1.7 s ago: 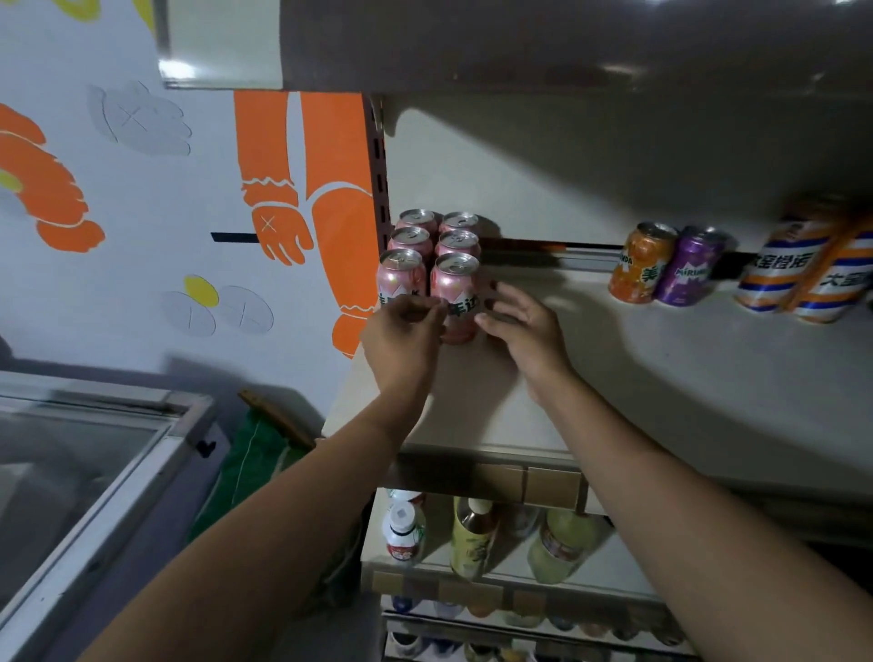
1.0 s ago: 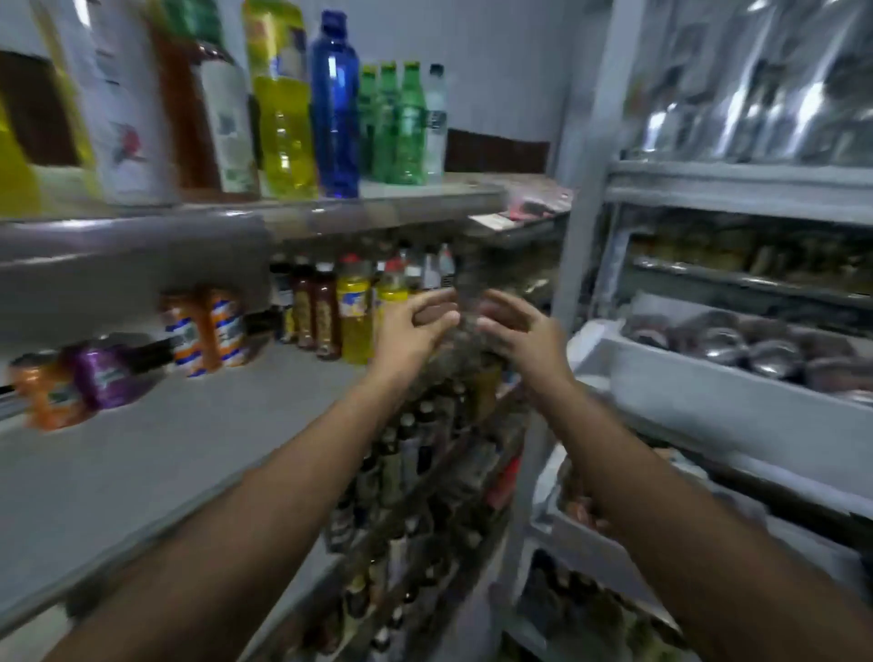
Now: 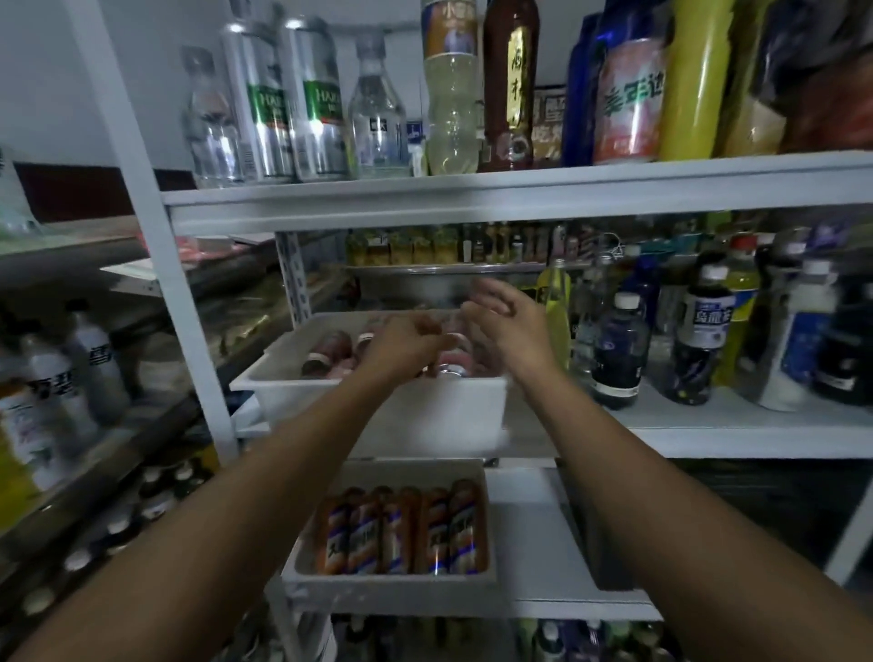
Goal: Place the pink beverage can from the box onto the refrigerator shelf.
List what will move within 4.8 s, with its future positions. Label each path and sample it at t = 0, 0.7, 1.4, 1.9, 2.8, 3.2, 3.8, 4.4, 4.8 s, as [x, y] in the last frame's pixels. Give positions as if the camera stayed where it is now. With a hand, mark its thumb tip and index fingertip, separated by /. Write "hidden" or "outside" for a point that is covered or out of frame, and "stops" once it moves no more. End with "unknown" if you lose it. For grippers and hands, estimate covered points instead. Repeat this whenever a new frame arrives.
pink beverage can: [453, 356] [426, 288] [106, 325] outside hidden hidden hidden hidden hidden
left hand: [459, 334]/[453, 341] [436, 308]/[406, 280] [90, 333]/[81, 308] outside unknown
right hand: [465, 311]/[477, 284] [449, 294]/[450, 289] [133, 322]/[143, 320] outside unknown

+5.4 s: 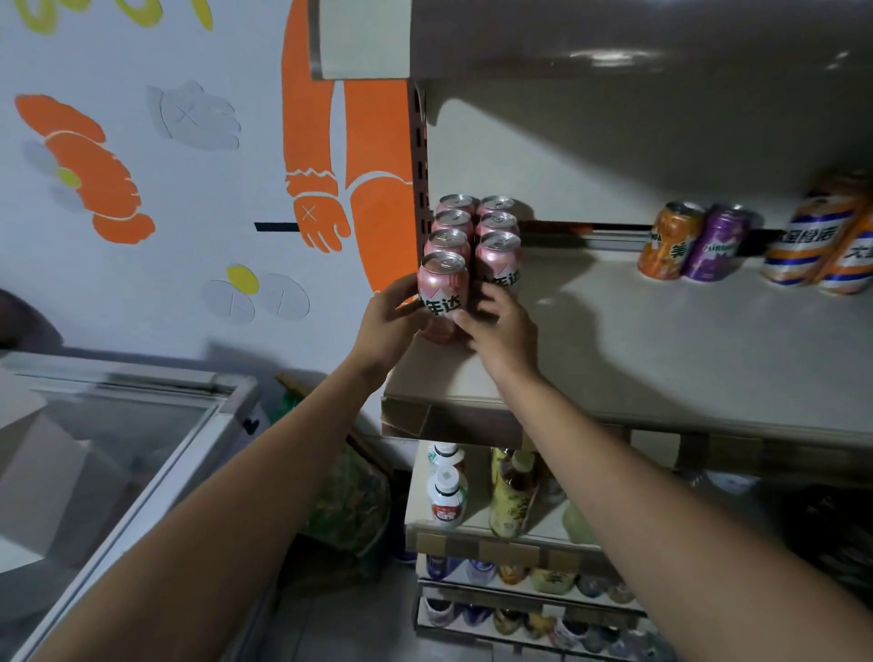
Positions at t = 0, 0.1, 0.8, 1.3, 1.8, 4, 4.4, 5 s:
left hand: [422, 322]/[432, 282] [423, 321]/[432, 282] [435, 317]/[430, 284] [486, 258]/[491, 226] [865, 278]/outside unknown
right hand: [447, 309]/[465, 283] [445, 309]/[465, 286] [453, 311]/[466, 286] [562, 285]/[578, 253] outside unknown

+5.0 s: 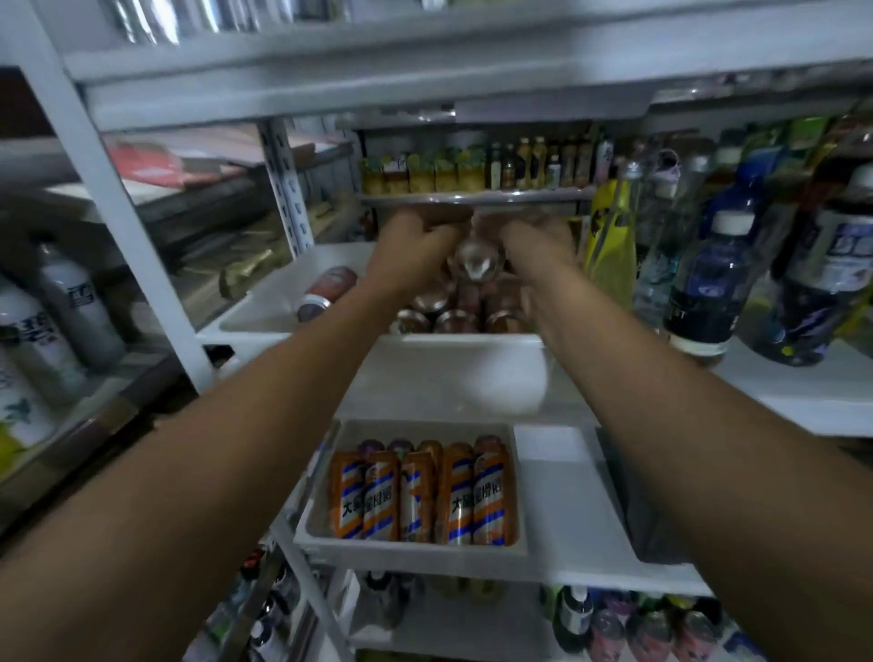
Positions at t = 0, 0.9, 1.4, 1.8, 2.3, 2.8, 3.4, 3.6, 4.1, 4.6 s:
pink beverage can: [476, 254] outside hidden hidden hidden hidden hidden hidden hidden hidden
left hand: [463, 234]/[474, 217] outside outside unknown
right hand: [471, 227]/[480, 221] [57, 258]/[32, 232] outside unknown

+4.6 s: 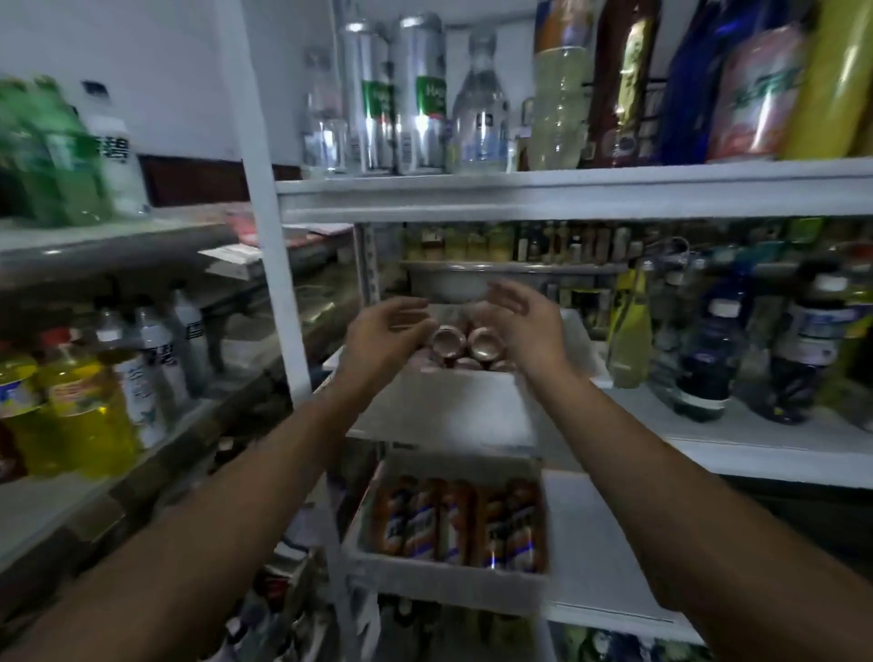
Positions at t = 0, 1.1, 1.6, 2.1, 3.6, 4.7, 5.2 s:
pink beverage can: hidden [511, 323] [503, 316] [490, 276] hidden hidden hidden
left hand: [432, 325]/[426, 306] [515, 333]/[491, 324] [501, 293]/[489, 303] [476, 292]/[472, 280] unknown
right hand: [482, 311]/[488, 286] [515, 311]/[518, 299] [516, 311]/[512, 316] [497, 287]/[497, 270] unknown

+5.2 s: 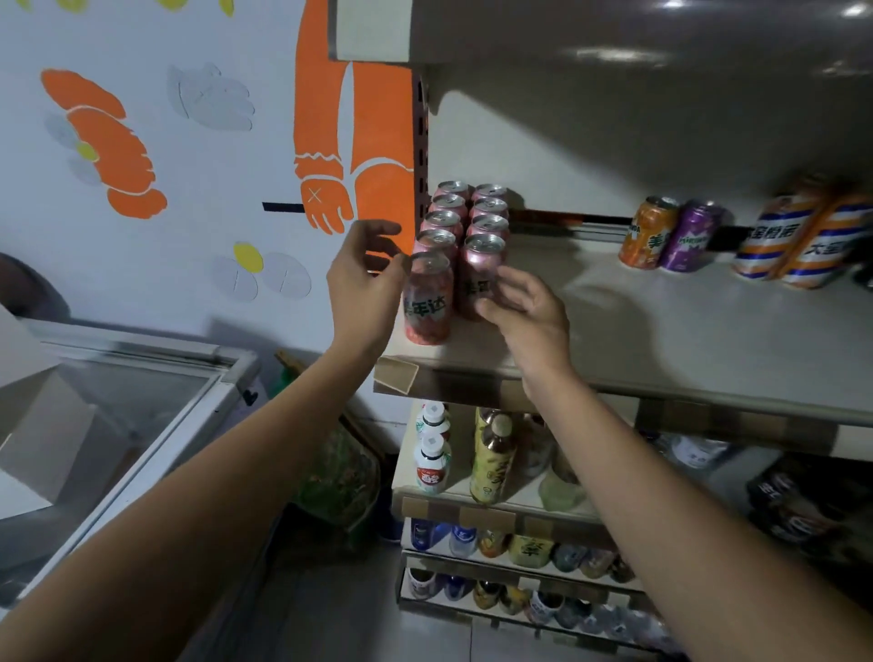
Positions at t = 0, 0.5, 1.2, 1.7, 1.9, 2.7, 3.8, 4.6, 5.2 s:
left hand: [405, 258]/[402, 235] [605, 281]/[601, 241] outside unknown
right hand: [474, 308]/[494, 274] [650, 286]/[671, 249] outside unknown

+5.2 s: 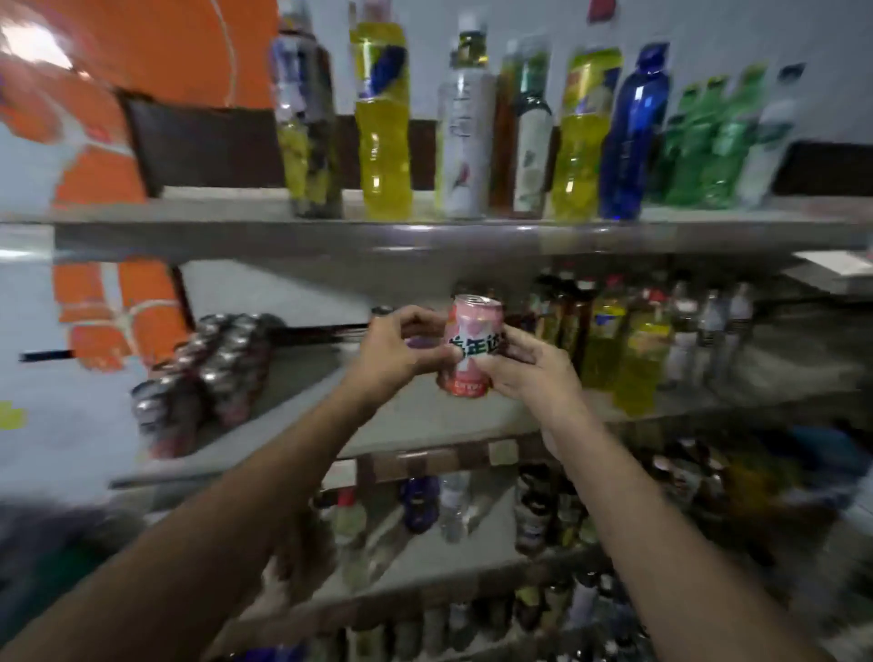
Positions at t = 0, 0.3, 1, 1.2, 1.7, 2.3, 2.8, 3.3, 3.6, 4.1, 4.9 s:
pink beverage can: [471, 345] [293, 371] [191, 413] [192, 413] [194, 411] [194, 415] [194, 415] hidden hidden hidden hidden
left hand: [455, 357]/[444, 331] [289, 391]/[280, 363] [188, 409]/[174, 416] [190, 410]/[169, 416] [184, 417]/[172, 418] [204, 388]/[208, 367] [340, 357]/[348, 345] [606, 354]/[616, 338] outside outside outside
right hand: [475, 361]/[482, 327] [308, 387]/[318, 364] [212, 427]/[235, 397] [214, 429]/[228, 397] [214, 428]/[240, 395] [254, 396]/[275, 366] [397, 369]/[417, 341] [675, 376]/[705, 346] outside outside outside

